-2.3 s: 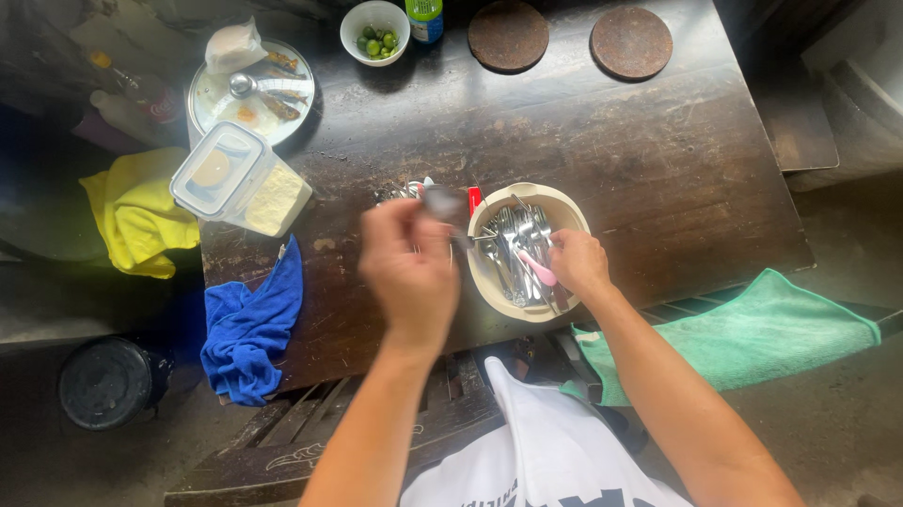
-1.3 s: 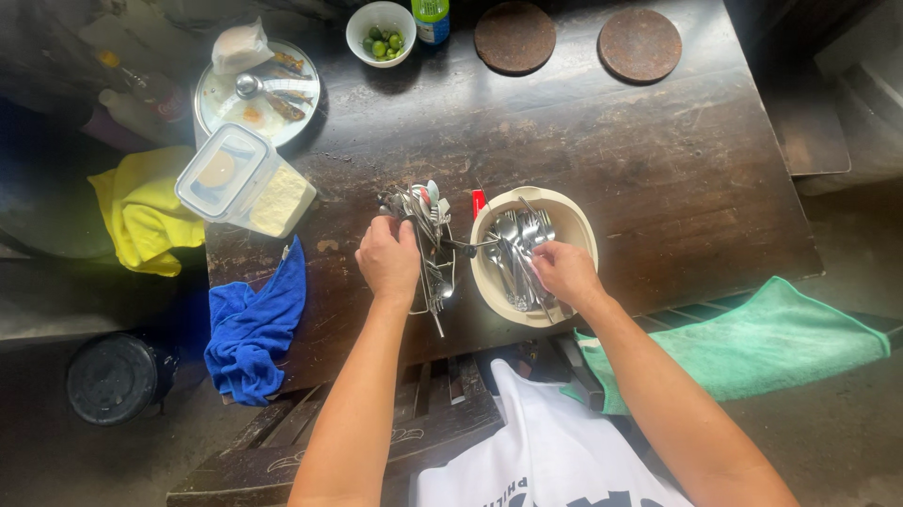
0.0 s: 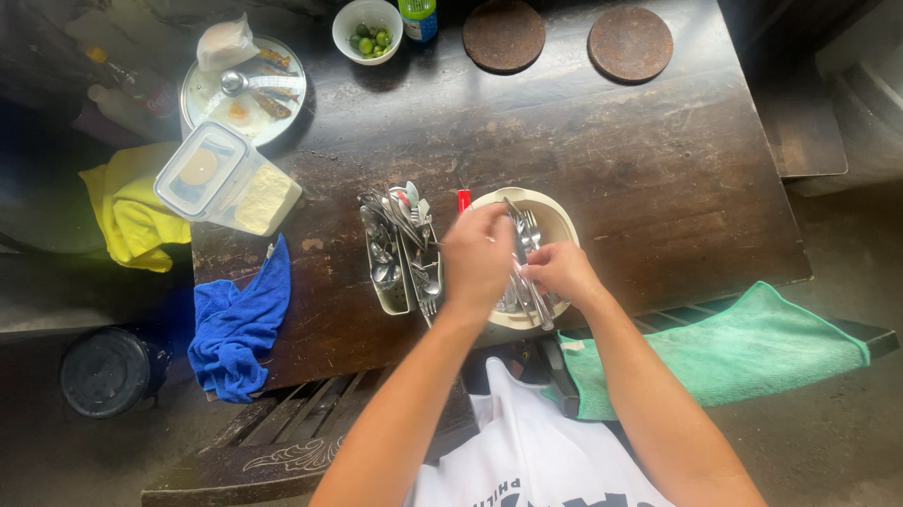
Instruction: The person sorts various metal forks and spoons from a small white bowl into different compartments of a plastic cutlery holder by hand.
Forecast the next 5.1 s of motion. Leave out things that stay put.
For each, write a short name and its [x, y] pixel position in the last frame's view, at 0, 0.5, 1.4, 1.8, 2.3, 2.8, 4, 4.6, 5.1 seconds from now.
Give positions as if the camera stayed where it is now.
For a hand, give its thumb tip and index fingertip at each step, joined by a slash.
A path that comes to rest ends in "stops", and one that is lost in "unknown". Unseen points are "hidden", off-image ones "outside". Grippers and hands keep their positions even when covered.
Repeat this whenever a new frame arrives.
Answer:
left hand: [500, 225]/[500, 212] [380, 223]/[369, 229] [418, 217]/[412, 218] [374, 229]/[363, 225] [458, 208]/[450, 196] [529, 215]/[527, 203] [526, 221]/[491, 208] [450, 235]/[454, 218] [444, 254]/[432, 238]
right hand: [523, 269]/[523, 266] [521, 264]/[529, 261] [537, 254]/[540, 239] [547, 248]/[557, 235] [557, 241]/[562, 232] [557, 242]/[561, 234] [542, 248]/[546, 236] [541, 256]/[542, 246] [469, 253]/[473, 243]

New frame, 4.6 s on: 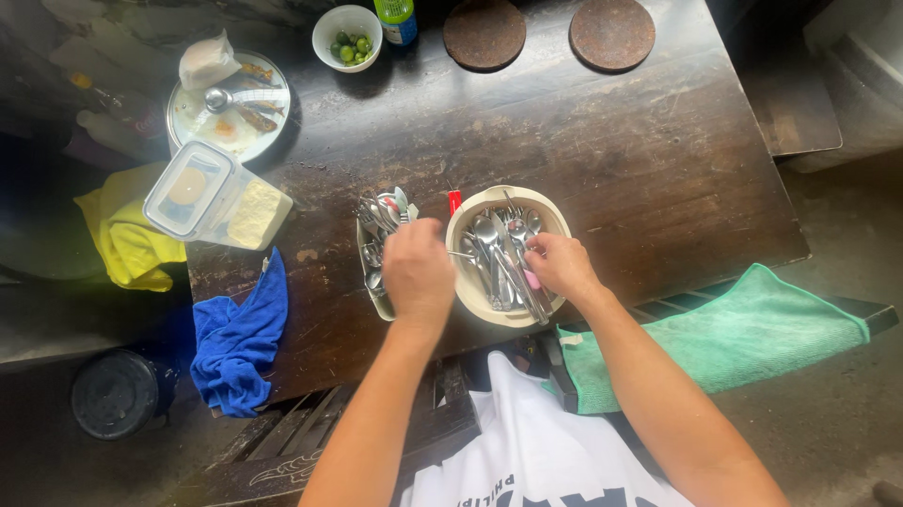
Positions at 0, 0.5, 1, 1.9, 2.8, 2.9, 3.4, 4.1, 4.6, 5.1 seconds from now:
black-handled utensil: [461, 255] [437, 251] hidden hidden hidden hidden hidden hidden hidden hidden
left hand: [434, 241]/[437, 225] [428, 261]/[414, 246] [484, 305]/[489, 303] [486, 309]/[487, 304] [354, 210]/[351, 208] [394, 213]/[391, 210] [374, 204]/[351, 189] [337, 194]/[327, 188] [518, 330]/[521, 320] [421, 270]/[419, 273]
right hand: [529, 255]/[530, 245] [455, 258]/[460, 246] [531, 272]/[537, 264] [510, 301]/[516, 287] [471, 259]/[474, 243] [459, 260]/[464, 233] [490, 268]/[499, 260] [495, 255]/[498, 249] [497, 262]/[498, 266] [504, 266]/[514, 254]

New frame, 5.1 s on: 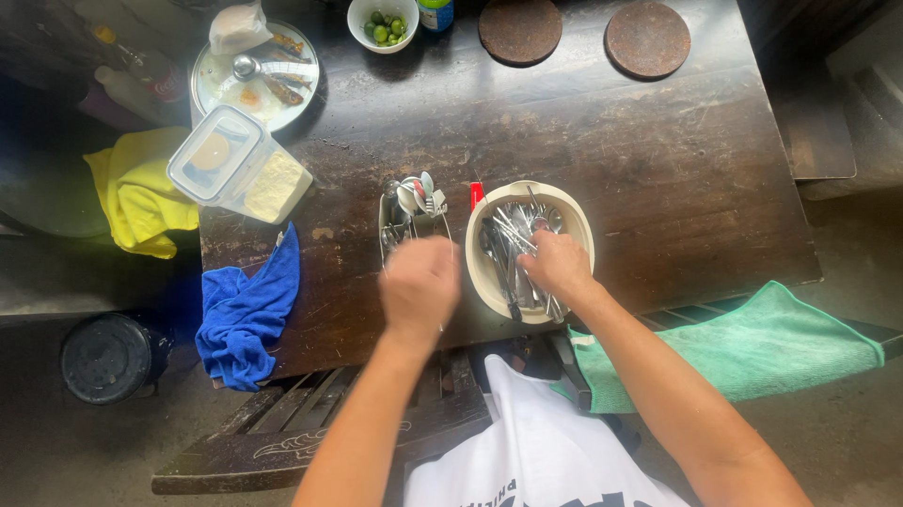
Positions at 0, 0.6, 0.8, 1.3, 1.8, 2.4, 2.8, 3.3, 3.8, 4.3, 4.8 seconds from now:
beige plastic cutlery holder: [412, 231] [412, 231] [412, 231] [380, 243] [351, 235] stops
left hand: [448, 251]/[445, 254] [399, 235]/[386, 221] [361, 259]/[349, 240] [375, 290]/[376, 257] [313, 269]/[276, 247] [469, 282]/[472, 272] [463, 270]/[466, 265] [377, 283]/[370, 273] [376, 264]/[378, 264] [446, 254]/[443, 258] [506, 276]/[493, 256]
right hand: [523, 259]/[533, 248] [486, 265]/[492, 255] [452, 271]/[456, 262] [413, 264]/[410, 247] [381, 272]/[390, 249] [481, 279]/[484, 262] [478, 282]/[471, 269] [476, 288]/[474, 265] [487, 286]/[483, 265] [439, 282]/[457, 233] [516, 245]/[508, 250]

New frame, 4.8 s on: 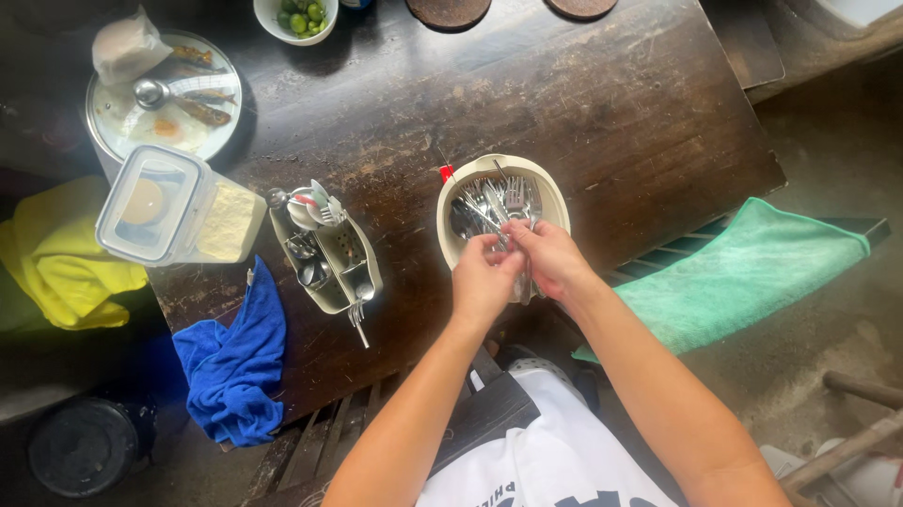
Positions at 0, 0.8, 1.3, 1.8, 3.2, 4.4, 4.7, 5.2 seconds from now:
left hand: [518, 256]/[496, 239] [365, 255]/[366, 251] [486, 238]/[480, 224] [382, 276]/[380, 268] [398, 271]/[404, 265] [467, 215]/[452, 200] [430, 212]/[424, 214] [357, 220]/[345, 219]
right hand: [515, 222]/[507, 228] [523, 223]/[532, 205] [485, 262]/[480, 221] [513, 225]/[507, 195] [468, 265]/[463, 236] [521, 207]/[519, 189] [506, 220]/[505, 215] [499, 229]/[498, 221]

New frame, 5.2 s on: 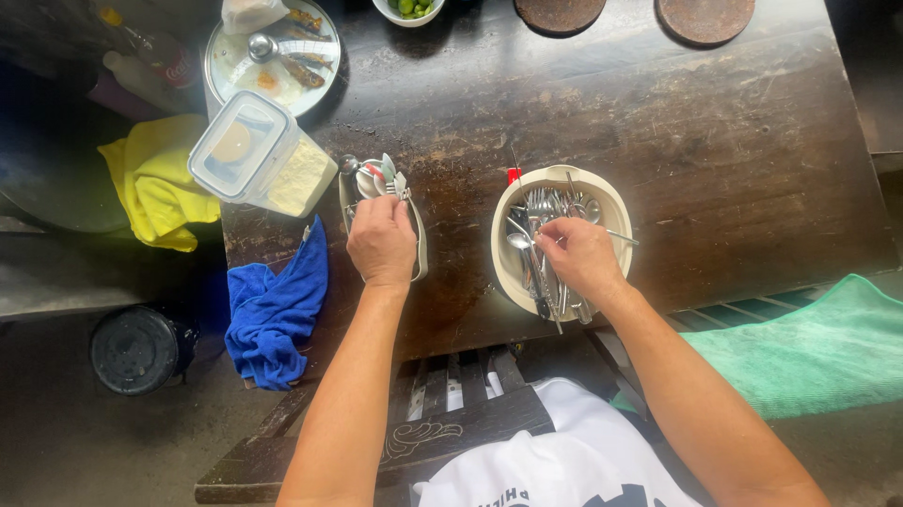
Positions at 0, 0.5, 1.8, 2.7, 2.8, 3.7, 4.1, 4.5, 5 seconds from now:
cream plastic bowl: [562, 241] [562, 241] [604, 219] stops
white plastic fork: hidden hidden hidden [354, 205] [361, 207] [441, 257] [459, 243] [433, 243] [433, 243]
left hand: [402, 202]/[391, 198] [408, 196]/[400, 195] [426, 202]/[416, 204] [378, 206]/[371, 212] [382, 215]/[373, 216] [440, 219]/[438, 235] [408, 194]/[395, 192] [393, 189]/[386, 195] [481, 226]/[475, 231]
right hand: [540, 240]/[542, 233] [536, 245]/[539, 238] [518, 260]/[518, 234] [449, 230]/[451, 219] [459, 238]/[465, 228] [449, 252]/[455, 246] [466, 251]/[474, 253] [442, 255]/[448, 256] outside

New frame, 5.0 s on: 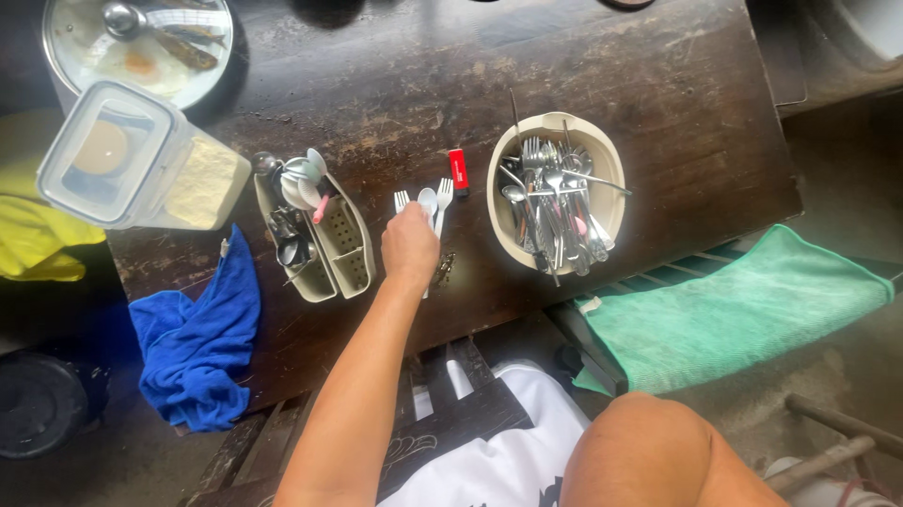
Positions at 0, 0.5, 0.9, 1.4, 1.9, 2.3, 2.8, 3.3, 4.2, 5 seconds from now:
gray-green plastic spoon: [301, 169] [306, 170] [358, 204] [413, 241] [394, 277] stops
wide white plastic spoon: hidden hidden hidden [288, 199] [277, 193] [393, 209] [407, 211] [383, 216] stops
cream soup spoon: hidden hidden hidden hidden hidden hidden [285, 184] [285, 184] [313, 163] [421, 232]
small white plastic scoop: hidden hidden hidden hidden hidden hidden [282, 195] [414, 250] [419, 227] hidden
left hand: [426, 209]/[420, 215] [309, 173]/[291, 178] [381, 196]/[378, 211] [280, 205]/[271, 201] [286, 194]/[279, 207] [364, 197]/[353, 216] [289, 199]/[282, 209] [398, 224]/[386, 248] [268, 180]/[268, 160] [296, 191]/[298, 184]
right hand: outside [395, 295]/[405, 287] [390, 243]/[401, 211] [414, 237]/[430, 232] [400, 222]/[404, 208] [390, 225]/[398, 216] [413, 218]/[424, 198] [400, 246]/[410, 240] [422, 212]/[429, 185] [422, 241]/[432, 226]

